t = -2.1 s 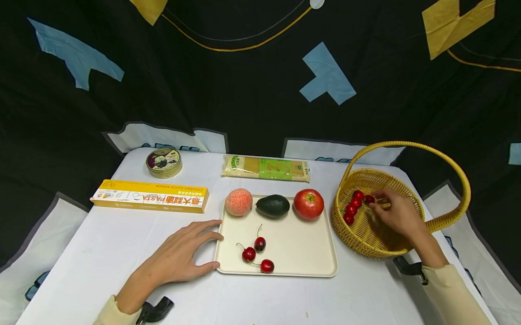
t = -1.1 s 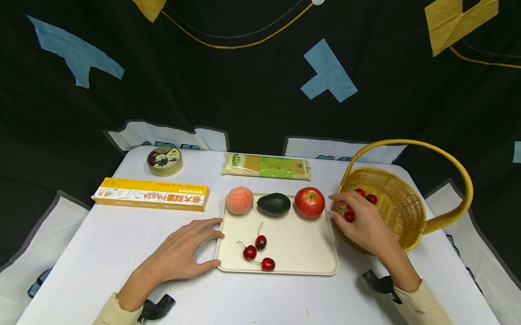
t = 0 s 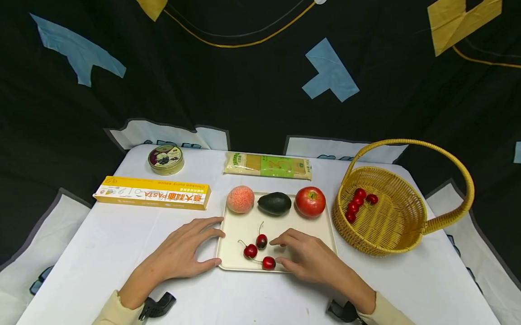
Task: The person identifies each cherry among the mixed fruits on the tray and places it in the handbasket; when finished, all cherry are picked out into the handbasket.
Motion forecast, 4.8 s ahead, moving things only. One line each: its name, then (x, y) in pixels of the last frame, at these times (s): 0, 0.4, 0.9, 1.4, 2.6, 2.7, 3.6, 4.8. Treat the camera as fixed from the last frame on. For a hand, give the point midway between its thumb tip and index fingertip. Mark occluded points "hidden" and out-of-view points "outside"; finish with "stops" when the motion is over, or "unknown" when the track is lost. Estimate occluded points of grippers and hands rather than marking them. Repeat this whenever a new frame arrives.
red cherry: (269, 263) (268, 263) (273, 264) (284, 247) (357, 208) (360, 207) (368, 207) (368, 207)
right hand: (269, 253) (262, 262) (264, 265) (275, 251) (348, 210) (352, 208) (359, 206) (360, 205)

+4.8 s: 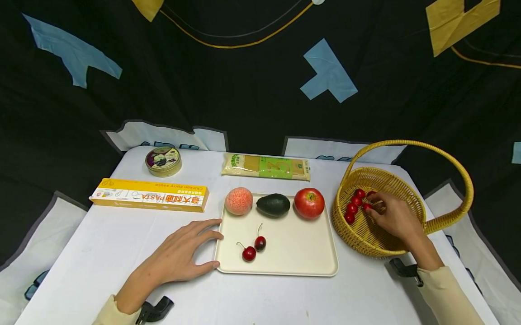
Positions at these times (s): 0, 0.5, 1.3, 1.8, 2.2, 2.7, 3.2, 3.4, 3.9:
red cherry: (260, 243) (260, 243) (260, 243) (260, 243) (260, 243) (262, 246) (264, 246) (268, 245) (274, 242)
right hand: (359, 206) (346, 200) (289, 214) (263, 232) (254, 244) (255, 249) (259, 247) (262, 246) (268, 245)

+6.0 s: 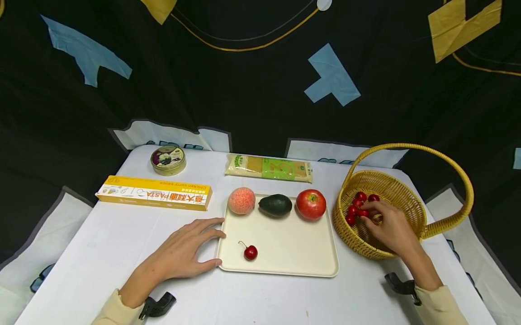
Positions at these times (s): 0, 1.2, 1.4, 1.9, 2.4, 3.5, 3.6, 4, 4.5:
right hand: (355, 214) (357, 215) (356, 215) (353, 209) (333, 203) (270, 224) (266, 227) (252, 241) (244, 256)

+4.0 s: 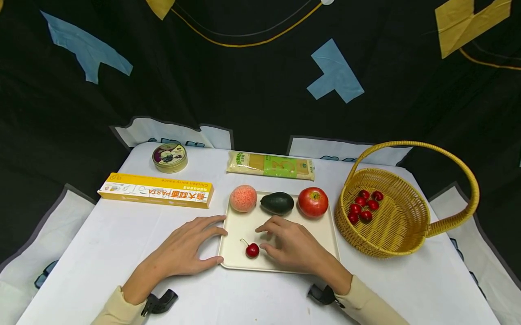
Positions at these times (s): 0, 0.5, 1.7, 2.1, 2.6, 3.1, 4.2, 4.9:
red cherry: (252, 250) (252, 251) (283, 236) (309, 225) (337, 217) (355, 214) (364, 220) hidden
right hand: (254, 239) (246, 254) (274, 239) (300, 228) (329, 219) (345, 215) (355, 222) unknown

